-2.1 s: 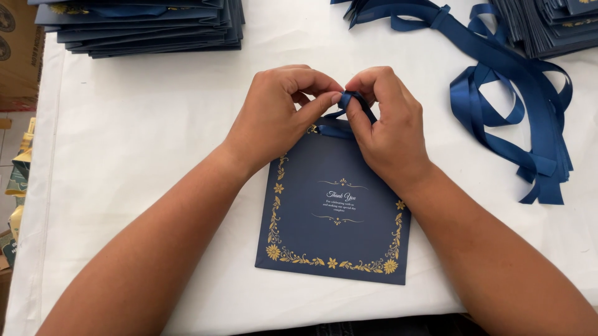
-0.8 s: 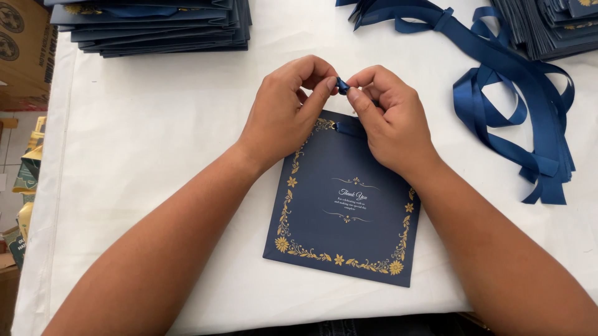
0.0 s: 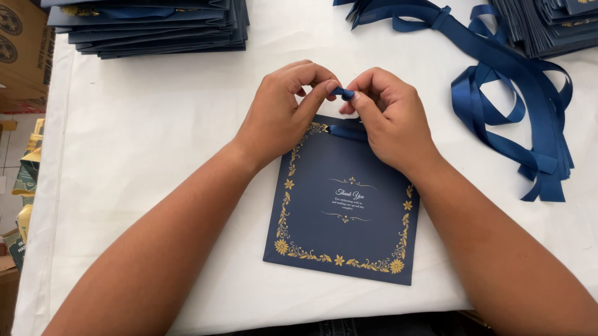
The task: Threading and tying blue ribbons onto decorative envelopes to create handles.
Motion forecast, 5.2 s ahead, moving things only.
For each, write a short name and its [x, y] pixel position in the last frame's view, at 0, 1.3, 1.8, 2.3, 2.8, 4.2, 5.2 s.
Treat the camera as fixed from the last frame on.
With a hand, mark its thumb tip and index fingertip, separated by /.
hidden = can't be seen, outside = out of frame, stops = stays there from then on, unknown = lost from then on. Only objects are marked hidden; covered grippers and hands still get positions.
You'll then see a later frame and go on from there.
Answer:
left hand: [334, 82]/[338, 98] [337, 100]/[333, 96] [333, 90]/[341, 73] [338, 97]/[342, 86] [337, 100]/[351, 63] [344, 108]/[348, 97] [338, 89]/[344, 83]
right hand: [355, 93]/[349, 99] [357, 91]/[356, 100] [361, 89]/[359, 97] [350, 94]/[351, 91] [353, 93]/[353, 93] [358, 102]/[355, 100] [358, 89]/[357, 89]

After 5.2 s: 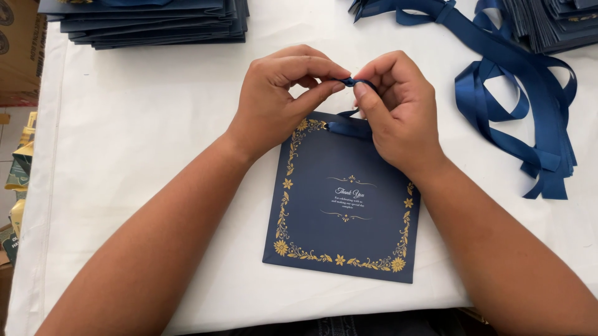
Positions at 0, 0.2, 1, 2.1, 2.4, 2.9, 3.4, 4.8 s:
left hand: [341, 83]/[348, 77] [342, 83]/[345, 77] [342, 73]/[349, 62] [346, 76]/[348, 83] [355, 88]/[357, 83] [343, 78]/[343, 86] [343, 77]/[344, 87] [360, 97]/[355, 108]
right hand: [361, 84]/[360, 83] [359, 82]/[360, 84] [364, 86]/[365, 92] [348, 90]/[364, 67] [354, 81]/[357, 82] [362, 82]/[365, 87] [371, 83]/[373, 94] [364, 78]/[369, 73]

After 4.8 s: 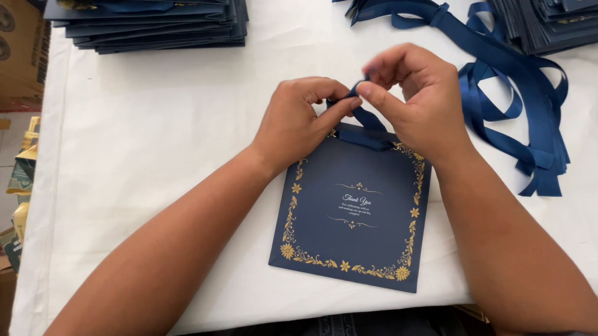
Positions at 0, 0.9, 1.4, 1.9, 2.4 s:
navy gift bag with gold floral border: [352, 203] [480, 263] [487, 326] [467, 279] [375, 162]
blue satin ribbon handle: [355, 101] [550, 274] outside [526, 318] [358, 97]
left hand: [358, 102]/[352, 112] outside outside [423, 322]/[437, 247] [315, 115]/[312, 107]
right hand: [361, 83]/[366, 78] outside/[576, 258] outside/[488, 335] outside [446, 185]/[439, 160]

